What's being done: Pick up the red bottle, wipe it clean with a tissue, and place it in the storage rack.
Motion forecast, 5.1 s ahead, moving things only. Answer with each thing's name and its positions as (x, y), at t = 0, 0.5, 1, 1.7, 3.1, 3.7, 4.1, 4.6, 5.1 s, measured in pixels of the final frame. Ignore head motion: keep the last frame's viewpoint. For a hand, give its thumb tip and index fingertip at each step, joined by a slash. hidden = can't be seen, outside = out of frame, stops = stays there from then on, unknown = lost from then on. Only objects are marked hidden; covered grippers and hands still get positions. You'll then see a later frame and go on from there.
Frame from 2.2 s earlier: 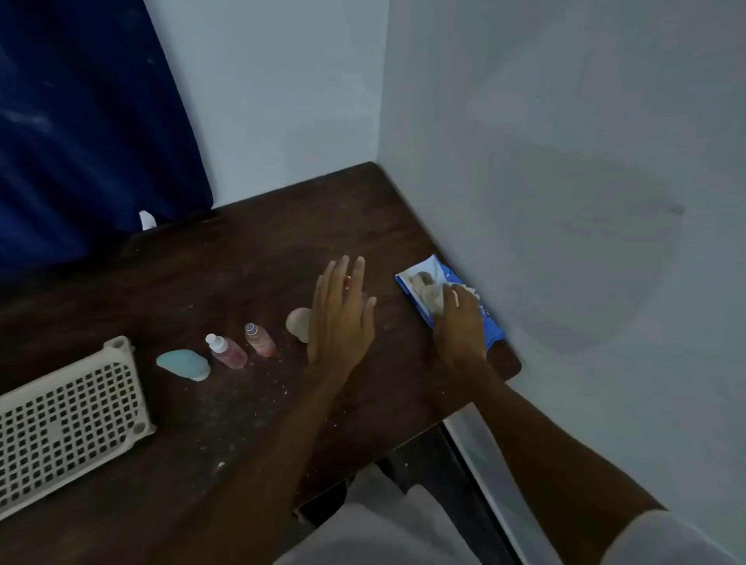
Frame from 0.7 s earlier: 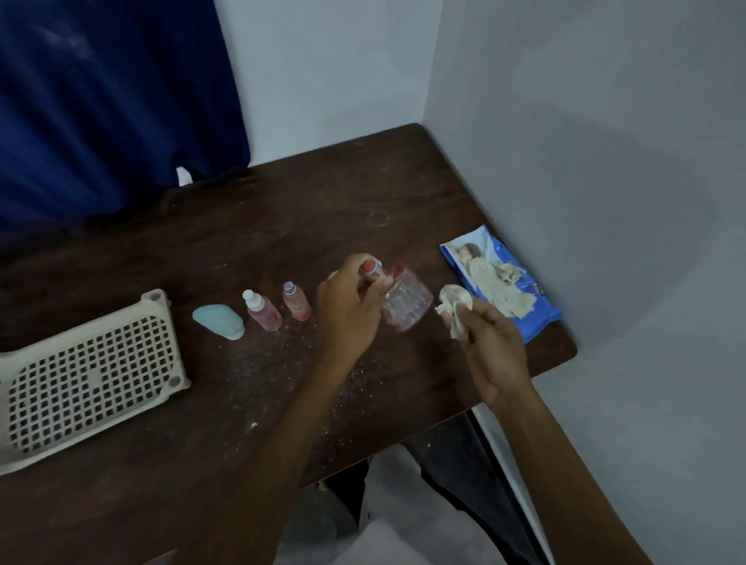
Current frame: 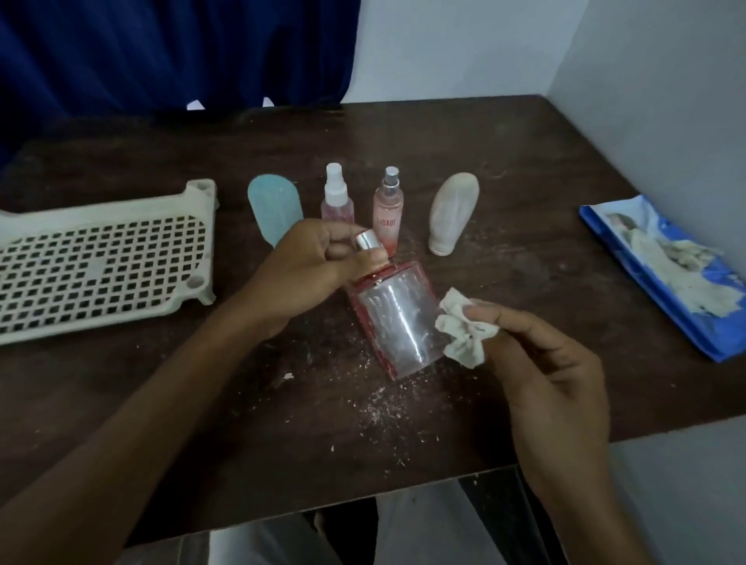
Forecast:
red-edged clear perfume bottle: (397, 315) (399, 318) (393, 324) (387, 316) (386, 328) (380, 306) (374, 301) (380, 311) (383, 311)
crumpled white tissue: (464, 328) (451, 334) (380, 309) (377, 296) (377, 306) (350, 301) (356, 320) (357, 347) (365, 351)
left hand: (385, 255)/(389, 250) (382, 255)/(388, 245) (375, 250)/(385, 238) (376, 252)/(378, 240) (350, 233)/(399, 239) (343, 230)/(391, 235) (339, 227)/(386, 242) (343, 229)/(384, 247) (347, 228)/(380, 254)
right hand: (484, 332)/(473, 312) (449, 347)/(453, 316) (368, 319)/(371, 286) (379, 328)/(375, 300) (389, 322)/(382, 294) (363, 321)/(356, 306) (365, 339)/(355, 321) (364, 365)/(358, 347) (377, 365)/(368, 348)

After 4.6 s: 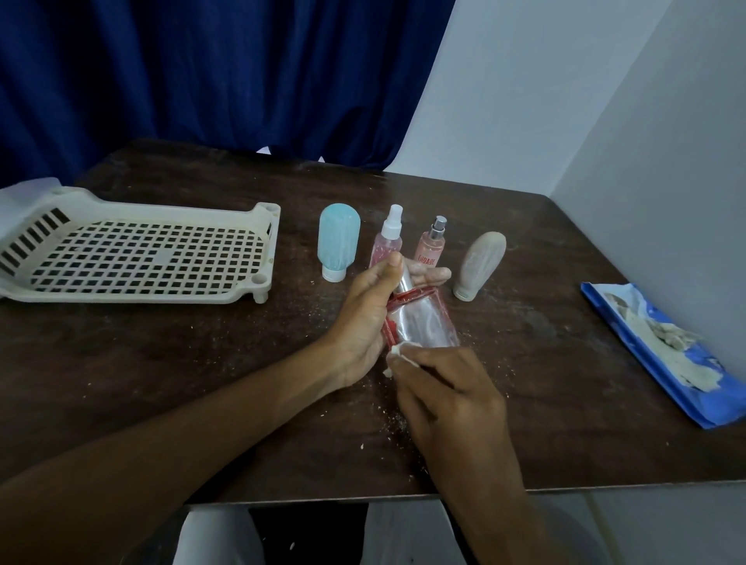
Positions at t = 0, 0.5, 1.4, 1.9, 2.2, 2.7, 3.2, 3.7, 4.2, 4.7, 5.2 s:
crumpled white tissue: (399, 353) (404, 359) (424, 359) (424, 352) (420, 355) (417, 354) (428, 353) (424, 352) (431, 357) (420, 358) (425, 351)
left hand: (402, 253)/(433, 272) (406, 253)/(429, 278) (414, 249)/(453, 257) (416, 250)/(447, 263) (414, 251)/(444, 264) (416, 253)/(447, 266) (420, 251)/(450, 265) (422, 247)/(450, 263) stops
right hand: (405, 368)/(398, 355) (412, 375)/(408, 355) (428, 371)/(425, 352) (426, 373)/(422, 355) (428, 369)/(426, 350) (423, 370)/(420, 356) (436, 359)/(433, 346) (432, 362)/(430, 348) (437, 366)/(432, 352) (428, 369)/(423, 356) (427, 361)/(424, 348)

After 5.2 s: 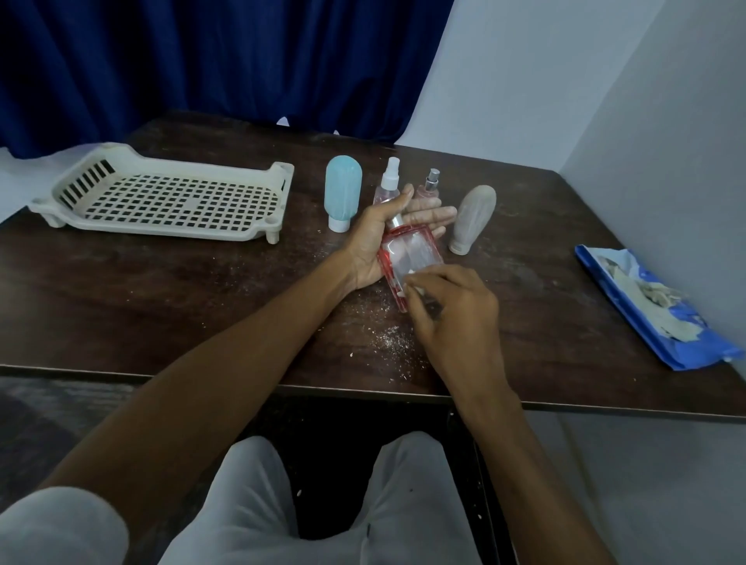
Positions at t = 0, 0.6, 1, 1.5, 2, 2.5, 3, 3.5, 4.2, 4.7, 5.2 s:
red-edged clear perfume bottle: (413, 260) (412, 264) (413, 264) (414, 267) (412, 267) (413, 266) (408, 268) (411, 267) (404, 268) (400, 269) (398, 268)
crumpled white tissue: (411, 282) (422, 285) (428, 285) (444, 282) (436, 282) (443, 281) (427, 269) (433, 260) (406, 245) (390, 247) (391, 247)
right hand: (412, 291)/(411, 279) (434, 293)/(428, 280) (435, 293)/(428, 285) (453, 281)/(447, 274) (446, 285)/(437, 274) (452, 281)/(443, 273) (436, 272)/(429, 262) (441, 265)/(433, 256) (410, 267)/(403, 238) (413, 266)/(394, 244) (409, 268)/(392, 247)

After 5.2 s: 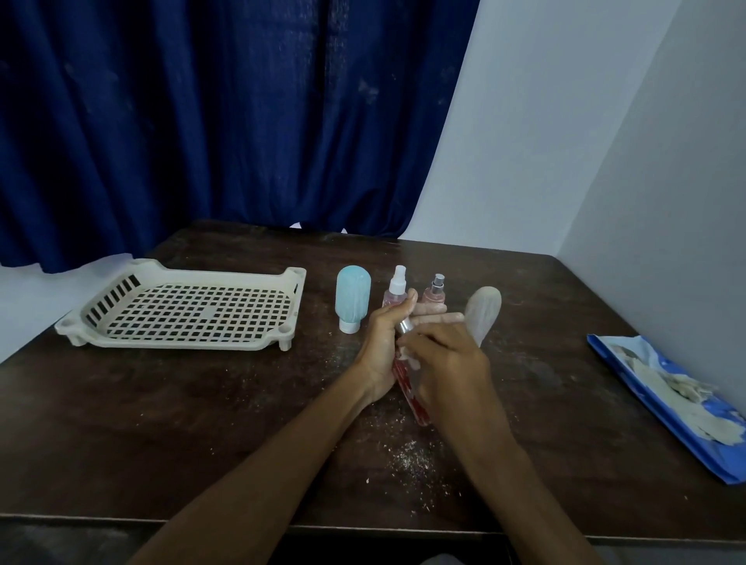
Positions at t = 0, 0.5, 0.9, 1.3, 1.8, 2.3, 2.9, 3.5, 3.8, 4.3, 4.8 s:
red-edged clear perfume bottle: (411, 374) (414, 375) (420, 369) (418, 363) (426, 363) (428, 374) (430, 376) (432, 377) (431, 375) (446, 385) (450, 389)
crumpled white tissue: (403, 353) (407, 354) (425, 375) (398, 369) (417, 384) (435, 344) (444, 346) (451, 365) (461, 384) (479, 381) (494, 383)
left hand: (417, 292)/(446, 313) (416, 292)/(446, 312) (412, 293)/(442, 313) (411, 293)/(441, 316) (413, 283)/(440, 318) (409, 279)/(433, 314) (438, 294)/(437, 314) (446, 304)/(433, 320) (443, 302)/(431, 321) (473, 318)/(472, 332) (477, 310)/(468, 312)
right hand: (422, 374)/(404, 354) (422, 363)/(409, 350) (439, 388)/(425, 371) (412, 390)/(399, 360) (434, 413)/(418, 382) (444, 361)/(438, 334) (450, 357)/(443, 335) (457, 359)/(449, 347) (462, 377)/(458, 362) (472, 380)/(475, 355) (488, 377)/(496, 355)

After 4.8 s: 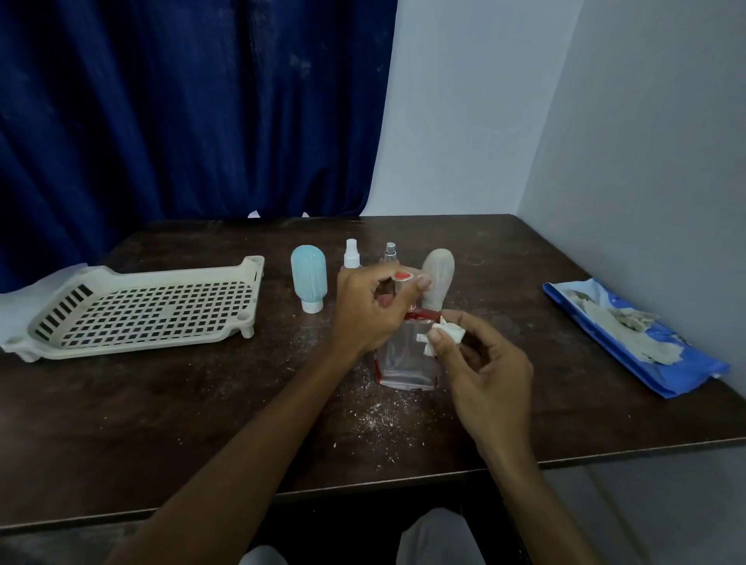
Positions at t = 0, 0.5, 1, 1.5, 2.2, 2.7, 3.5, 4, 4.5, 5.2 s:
red-edged clear perfume bottle: (407, 350) (393, 360) (384, 324) (381, 323) (380, 323) (370, 333) (379, 336) stops
crumpled white tissue: (443, 337) (411, 338) (375, 359) (369, 344) (362, 349) (357, 308) (375, 304) (375, 309) (379, 326) (403, 311)
left hand: (422, 271)/(417, 275) (396, 272)/(412, 290) (380, 258)/(404, 277) (375, 261)/(409, 284) (376, 264)/(395, 275) (359, 262)/(406, 281) (358, 256)/(396, 275) (363, 254)/(392, 277) (358, 255)/(388, 278) (363, 258)/(384, 285)
right hand: (437, 332)/(443, 310) (400, 338)/(410, 311) (382, 355)/(377, 343) (383, 344)/(374, 338) (365, 356)/(363, 346) (368, 311)/(364, 308) (377, 294)/(371, 283) (378, 318)/(372, 306) (385, 332)/(378, 317) (409, 304)/(401, 288)

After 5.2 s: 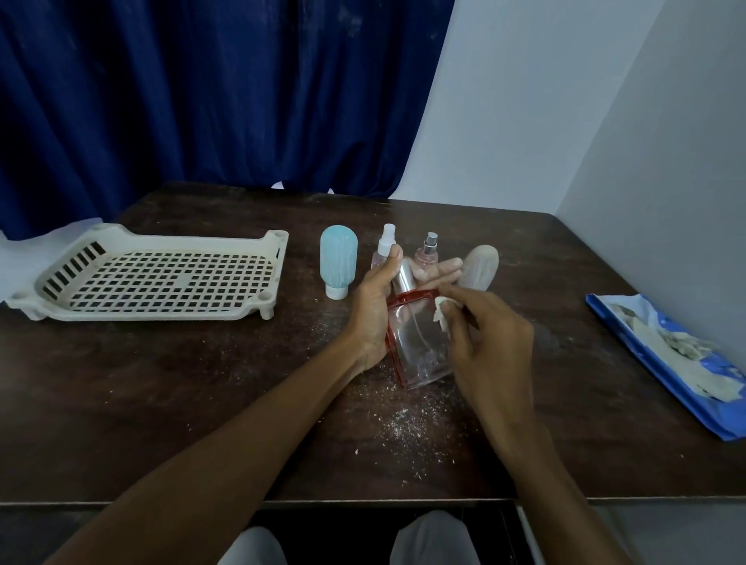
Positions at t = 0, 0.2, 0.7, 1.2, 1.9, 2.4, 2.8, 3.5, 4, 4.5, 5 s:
red-edged clear perfume bottle: (418, 337) (417, 337) (417, 336) (418, 335) (418, 336) (426, 347) (431, 350) (436, 356) (433, 367) (449, 371) (445, 351)
crumpled white tissue: (442, 311) (448, 336) (439, 357) (444, 367) (437, 349) (438, 288) (446, 285) (464, 316) (471, 301) (472, 315) (477, 303)
left hand: (403, 247)/(425, 280) (400, 247)/(424, 281) (400, 247)/(427, 281) (399, 247)/(425, 280) (404, 244)/(431, 281) (409, 245)/(461, 269) (403, 250)/(456, 248) (445, 251)/(489, 257) (425, 254)/(449, 274) (438, 314)/(445, 299) (452, 383)/(455, 287)
right hand: (450, 304)/(442, 286) (453, 330)/(445, 313) (442, 358)/(436, 344) (446, 365)/(441, 354) (441, 347)/(437, 330) (440, 287)/(445, 263) (440, 288)/(455, 265) (456, 319)/(470, 294) (467, 299)/(474, 278) (468, 318)/(478, 294) (477, 299)/(482, 278)

